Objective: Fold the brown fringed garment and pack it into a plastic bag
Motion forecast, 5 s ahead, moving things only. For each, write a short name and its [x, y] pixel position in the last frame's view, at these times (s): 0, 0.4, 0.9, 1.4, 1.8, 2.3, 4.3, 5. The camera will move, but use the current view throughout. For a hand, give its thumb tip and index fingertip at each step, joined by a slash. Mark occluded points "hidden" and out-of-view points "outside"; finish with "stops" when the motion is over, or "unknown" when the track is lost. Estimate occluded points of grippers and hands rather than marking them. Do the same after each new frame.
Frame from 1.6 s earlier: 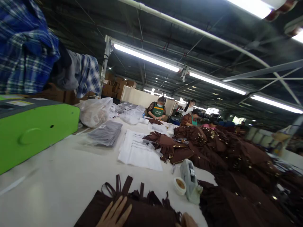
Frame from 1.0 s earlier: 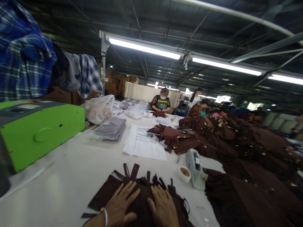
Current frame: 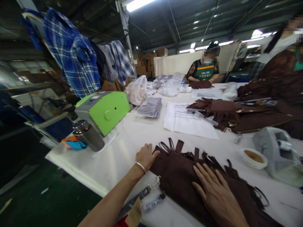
brown fringed garment: [196, 189] [199, 188] [205, 190] [201, 188] [207, 191] [207, 192] hidden hidden
left hand: [157, 151]/[152, 146] [161, 152]/[158, 149] [202, 171]/[199, 170] [149, 173]/[154, 173] [166, 182]/[167, 183] [171, 181]/[169, 160] unknown

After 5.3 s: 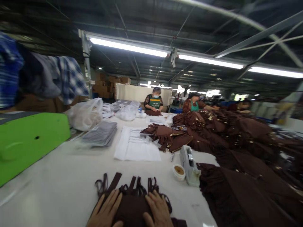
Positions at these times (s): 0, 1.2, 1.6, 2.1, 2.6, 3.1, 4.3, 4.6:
brown fringed garment: [133, 210] outside outside outside outside [130, 217] outside outside
left hand: [119, 218]/[124, 196] outside outside outside/[151, 204] [133, 207]/[136, 194] [124, 196]/[129, 189] [153, 195]/[155, 195] [145, 204]/[149, 201]
right hand: [147, 213]/[148, 197] outside unknown

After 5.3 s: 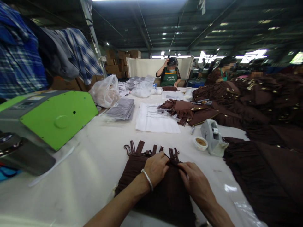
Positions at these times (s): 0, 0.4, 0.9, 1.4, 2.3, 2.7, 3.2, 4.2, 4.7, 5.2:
brown fringed garment: [156, 188] [156, 188] [156, 188] [151, 189] [155, 180] [150, 175] [148, 162] [150, 166] [149, 180] [147, 183]
left hand: [167, 166]/[169, 164] [166, 165]/[167, 168] [168, 163]/[168, 165] [133, 160]/[134, 162] [133, 151]/[128, 160] [132, 154]/[132, 164] [138, 149]/[149, 146] [138, 182]/[146, 176] [132, 193]/[141, 182] [130, 184]/[135, 174]
right hand: [181, 169]/[177, 166] [182, 165]/[179, 166] [182, 166]/[178, 164] [167, 182]/[168, 164] [183, 162]/[186, 170] [174, 155]/[170, 165] [161, 151]/[154, 154] unknown

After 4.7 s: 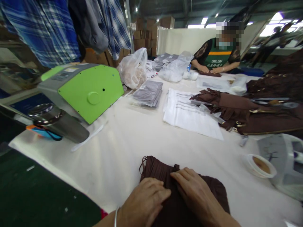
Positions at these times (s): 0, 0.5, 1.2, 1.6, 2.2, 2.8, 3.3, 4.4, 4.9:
brown fringed garment: [182, 195] [181, 202] [180, 206] [181, 206] [183, 215] [188, 208] [189, 209] [183, 206] [185, 209]
left hand: [161, 204]/[172, 195] [159, 192]/[164, 180] [135, 169]/[139, 163] [141, 169]/[146, 156] [149, 189]/[151, 166] [145, 212]/[158, 200] [144, 190]/[154, 178] [147, 166]/[152, 165] [142, 170]/[148, 154]
right hand: [180, 181]/[171, 176] [178, 203]/[179, 213] [169, 205]/[173, 215] [153, 179]/[149, 184] [159, 183]/[156, 187] [157, 181]/[151, 179] [160, 176]/[158, 179] [157, 190]/[154, 195] [163, 184]/[156, 184]

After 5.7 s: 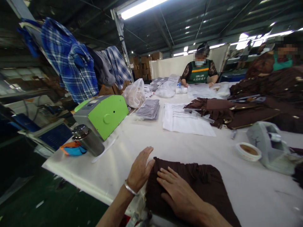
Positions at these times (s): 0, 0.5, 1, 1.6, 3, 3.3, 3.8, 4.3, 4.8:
brown fringed garment: [188, 194] [187, 195] [186, 194] [187, 195] [185, 189] [188, 184] [190, 181] [189, 180] [187, 177]
left hand: [152, 161]/[153, 152] [179, 191]/[178, 163] [184, 197]/[183, 167] outside/[198, 186] outside/[196, 179] [205, 219]/[199, 175] [203, 214]/[200, 172] [205, 216]/[202, 174] [205, 214]/[204, 174]
right hand: [162, 197]/[155, 181] [203, 180]/[195, 174] [191, 182]/[190, 187] [208, 181]/[200, 170] [202, 172]/[192, 167] [213, 157]/[209, 157] [209, 158]/[200, 156] [215, 158]/[212, 163] [203, 187]/[194, 167]

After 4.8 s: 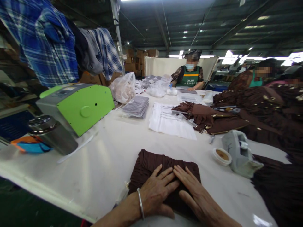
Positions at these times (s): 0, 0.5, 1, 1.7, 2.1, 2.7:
brown fringed garment: [166, 182] [174, 184] [173, 179] [176, 187] stops
plastic-wrapped strap with tag: hidden hidden outside outside [150, 218] [148, 215]
left hand: [178, 220]/[183, 179] [173, 207]/[178, 181] outside outside outside [123, 216]/[123, 225]
right hand: [180, 192]/[174, 171] [187, 177]/[183, 162] [170, 175]/[169, 157] outside/[132, 219] [149, 226]/[142, 208] outside/[147, 212]

